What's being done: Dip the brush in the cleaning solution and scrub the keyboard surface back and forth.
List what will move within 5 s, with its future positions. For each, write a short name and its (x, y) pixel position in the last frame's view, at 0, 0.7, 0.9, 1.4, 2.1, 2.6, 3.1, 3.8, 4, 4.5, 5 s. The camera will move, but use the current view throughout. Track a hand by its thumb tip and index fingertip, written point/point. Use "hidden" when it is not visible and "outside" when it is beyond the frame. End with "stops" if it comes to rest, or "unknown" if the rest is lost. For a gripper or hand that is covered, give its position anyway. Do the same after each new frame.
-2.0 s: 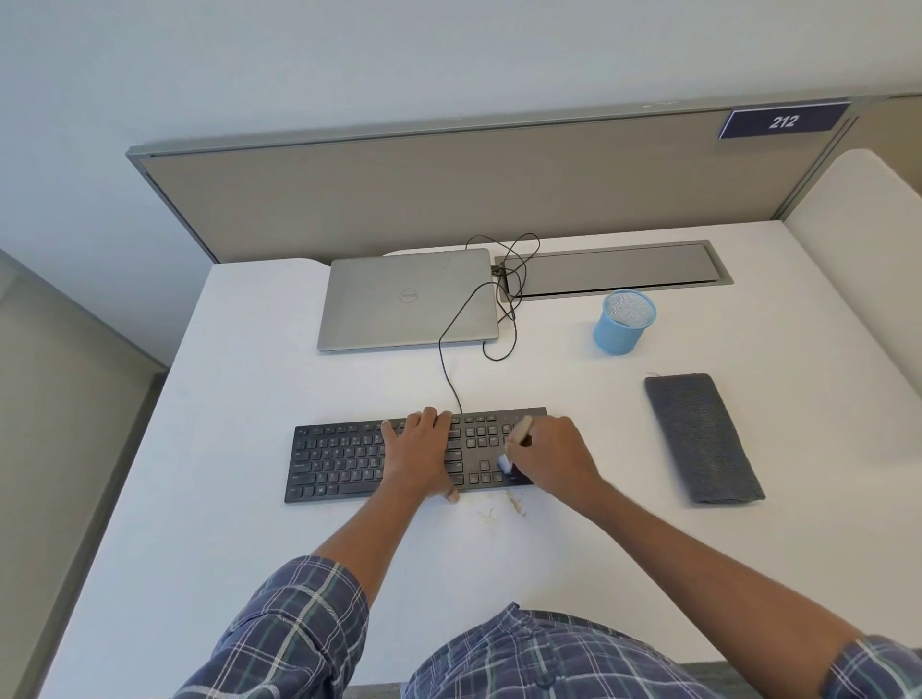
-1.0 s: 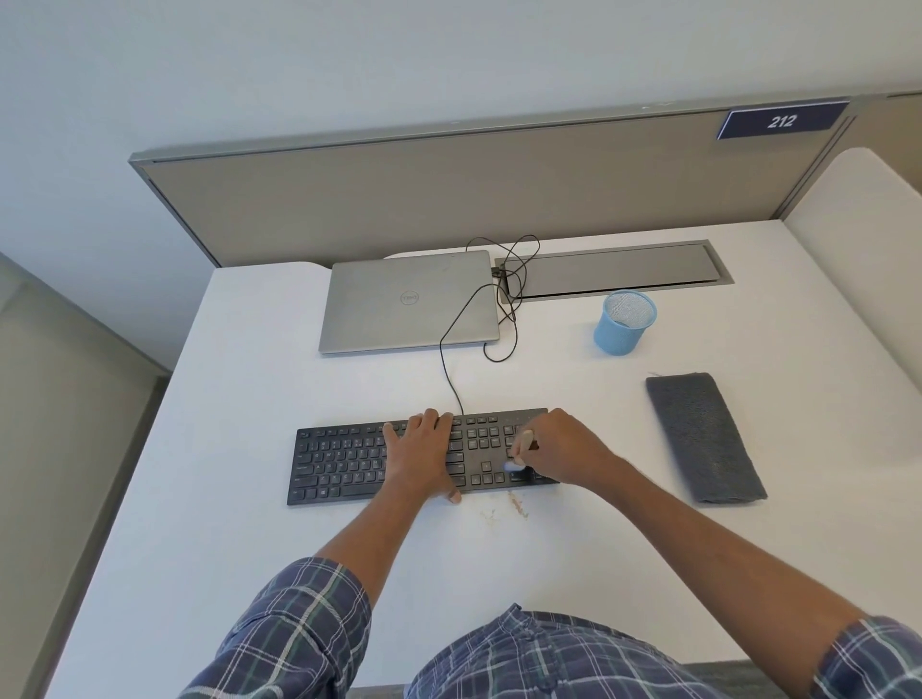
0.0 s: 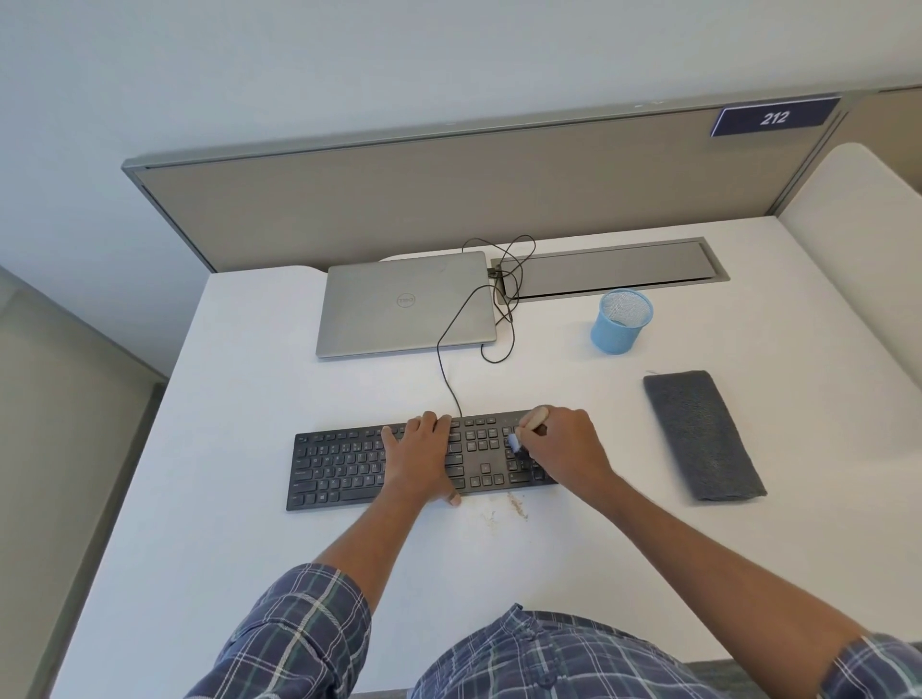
small wooden-handled paintbrush: (529, 424) (537, 449) (543, 451) (548, 469) (560, 459) (549, 460) (532, 461) (557, 446) (563, 462) (558, 464) (522, 457)
right hand: (533, 441)/(525, 454) (533, 454)/(533, 465) (548, 462)/(541, 472) (548, 479)/(544, 491) (564, 474)/(558, 484) (546, 467)/(545, 479) (526, 473)/(526, 471) (549, 453)/(552, 464) (563, 472)/(558, 486) (552, 474)/(554, 490) (522, 468)/(513, 474)

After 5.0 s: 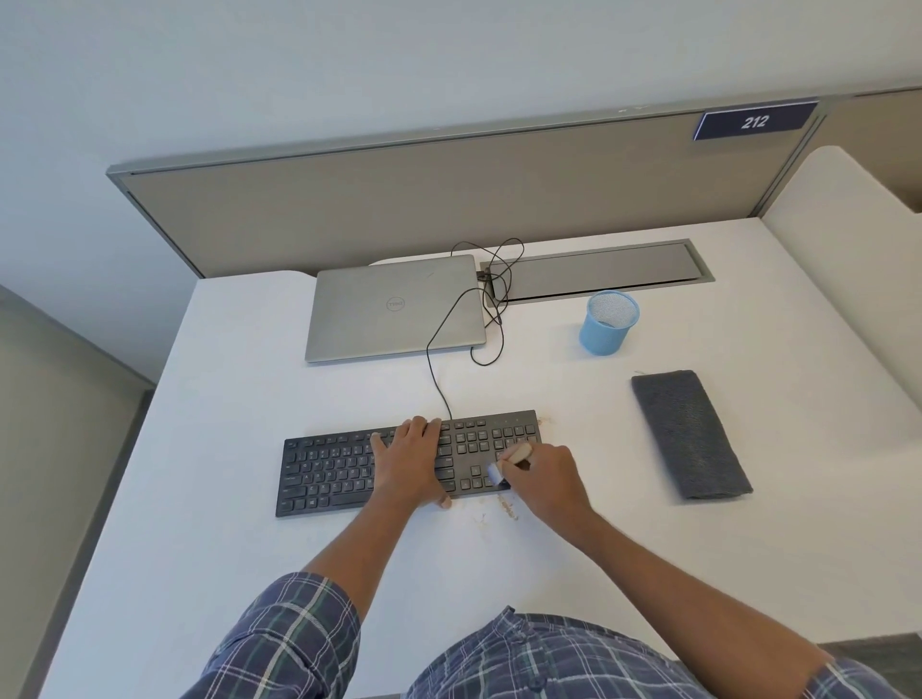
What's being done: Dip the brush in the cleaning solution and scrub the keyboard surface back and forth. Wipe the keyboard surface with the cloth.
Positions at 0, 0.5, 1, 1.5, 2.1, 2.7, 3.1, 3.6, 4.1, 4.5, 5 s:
small wooden-handled paintbrush: (511, 458) (582, 450) (580, 460) (547, 435) (569, 452) (578, 448) (635, 403) (676, 342) (660, 325) (659, 331) (663, 335)
left hand: (452, 506)/(435, 421) (451, 506)/(435, 421) (451, 507)/(435, 421) (451, 505)/(436, 419) (483, 476)/(469, 446) (566, 480)/(574, 464) (630, 451)/(653, 426) (687, 366)/(707, 348) (668, 346)/(667, 335) (666, 352)/(673, 341) (660, 349)/(659, 337)
right hand: (512, 469)/(503, 476) (577, 466)/(565, 474) (574, 468)/(566, 475) (539, 442)/(534, 446) (547, 447)/(547, 439) (582, 461)/(589, 425) (648, 416)/(640, 414) (679, 345)/(676, 342) (667, 327)/(664, 327) (669, 332)/(667, 334) (690, 336)/(686, 332)

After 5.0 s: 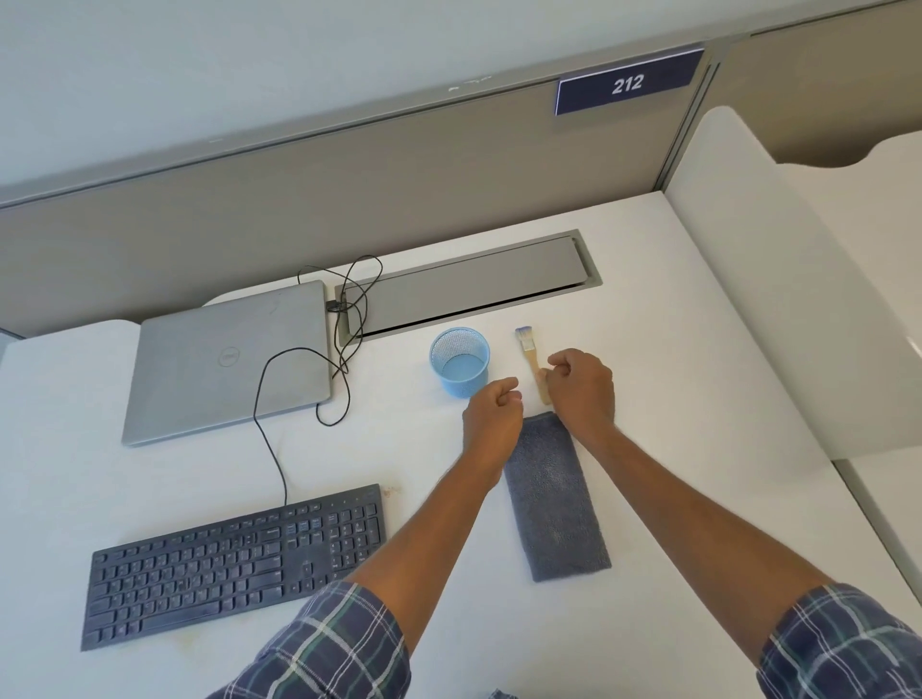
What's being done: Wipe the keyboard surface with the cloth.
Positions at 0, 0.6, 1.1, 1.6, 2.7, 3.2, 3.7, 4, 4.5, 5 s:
dark grey cloth: (555, 494) (541, 486) (554, 489) (416, 485) (229, 557) (240, 548) (250, 548) (223, 553) (236, 546) (164, 554)
left hand: (511, 401)/(514, 382) (512, 481)/(499, 462) (523, 496)/(525, 483) (364, 547)/(363, 490) (56, 614)/(50, 579) (89, 597)/(88, 548) (90, 650)/(96, 541) (86, 649)/(94, 542) (85, 652)/(92, 544) (83, 653)/(62, 541)
right hand: (553, 375)/(553, 366) (513, 520)/(543, 451) (559, 535)/(544, 466) (425, 527)/(378, 483) (171, 617)/(179, 536) (195, 586)/(183, 537) (211, 584)/(189, 552) (177, 587)/(150, 561) (204, 570)/(173, 556) (128, 583)/(96, 581)

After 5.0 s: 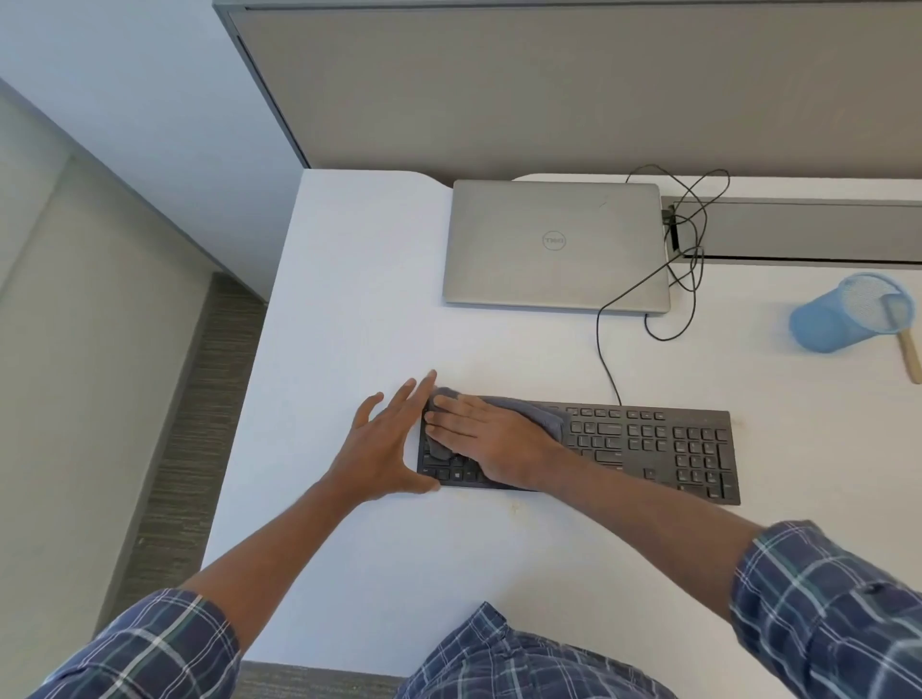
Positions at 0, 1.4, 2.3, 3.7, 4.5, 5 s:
dark grey cloth: (493, 418) (493, 429) (505, 436) (471, 419) (459, 413) (457, 421)
left hand: (438, 486)/(427, 376) (443, 482)/(431, 388) (489, 506)/(475, 421) (457, 484)/(439, 424) (451, 487)/(433, 424) (440, 483)/(420, 401)
right hand: (472, 434)/(438, 423) (441, 462)/(462, 397) (549, 460)/(583, 421) (477, 421)/(489, 382) (457, 429)/(460, 394) (439, 439)/(455, 389)

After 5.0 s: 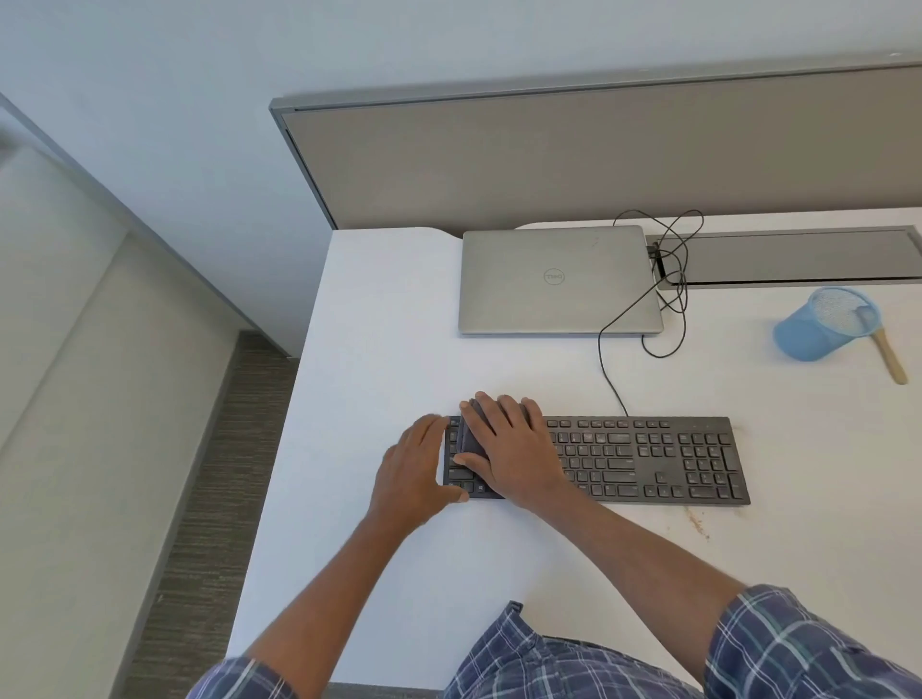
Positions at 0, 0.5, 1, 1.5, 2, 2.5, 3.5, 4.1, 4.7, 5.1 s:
dark grey cloth: (478, 435) (487, 434) (592, 429) (694, 434) (637, 431) (611, 442) (622, 440) (464, 441) (457, 451) (452, 436)
left hand: (466, 492)/(444, 418) (478, 497)/(465, 417) (478, 497)/(463, 411) (480, 494)/(463, 411) (482, 498)/(464, 414) (481, 500)/(464, 416) (473, 501)/(454, 417) (468, 503)/(445, 398) (466, 501)/(441, 401) (468, 501)/(439, 405)
right hand: (463, 451)/(474, 407) (481, 449)/(491, 426) (571, 433)/(577, 420) (702, 442)/(692, 432) (648, 428)/(637, 424) (609, 443)/(599, 430) (629, 459)/(622, 431) (482, 457)/(465, 448) (471, 455)/(461, 453) (471, 446)/(461, 431)

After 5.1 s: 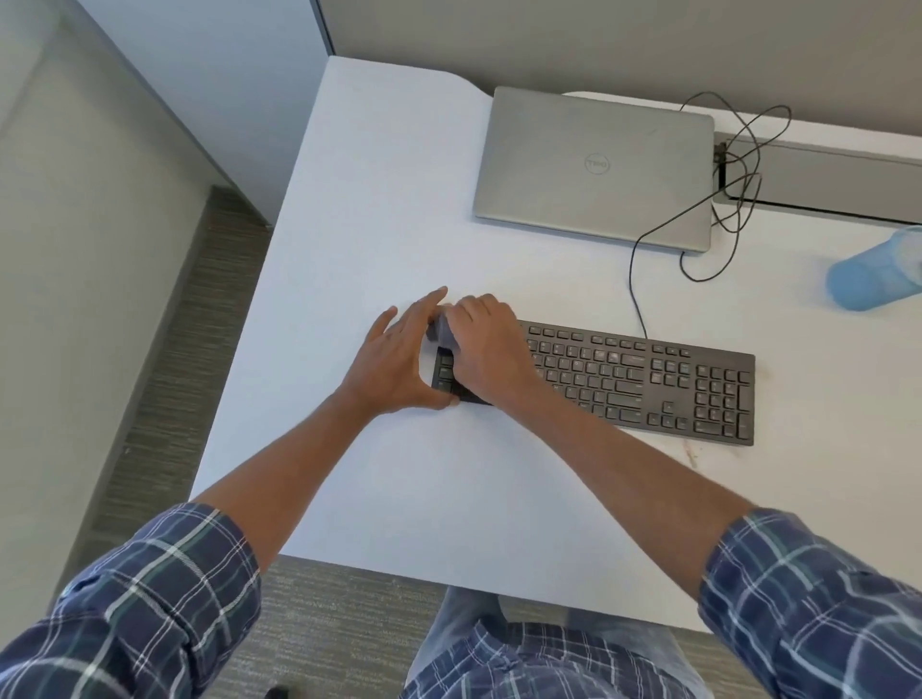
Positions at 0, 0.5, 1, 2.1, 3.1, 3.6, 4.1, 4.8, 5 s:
dark grey cloth: (449, 331) (599, 360) (483, 349) (733, 386) (721, 389) (683, 415) (534, 394) (580, 416) (674, 423)
left hand: (458, 403)/(440, 293) (455, 402)/(453, 311) (457, 401)/(454, 310) (462, 404)/(459, 310) (469, 409)/(468, 315) (467, 408)/(468, 313) stops
right hand: (469, 346)/(460, 327) (624, 377)/(605, 364) (507, 361)/(488, 352) (750, 401)/(734, 393) (720, 418)/(721, 398) (696, 427)/(690, 412) (571, 402)/(545, 398) (611, 420)/(584, 413) (703, 439)/(684, 425)

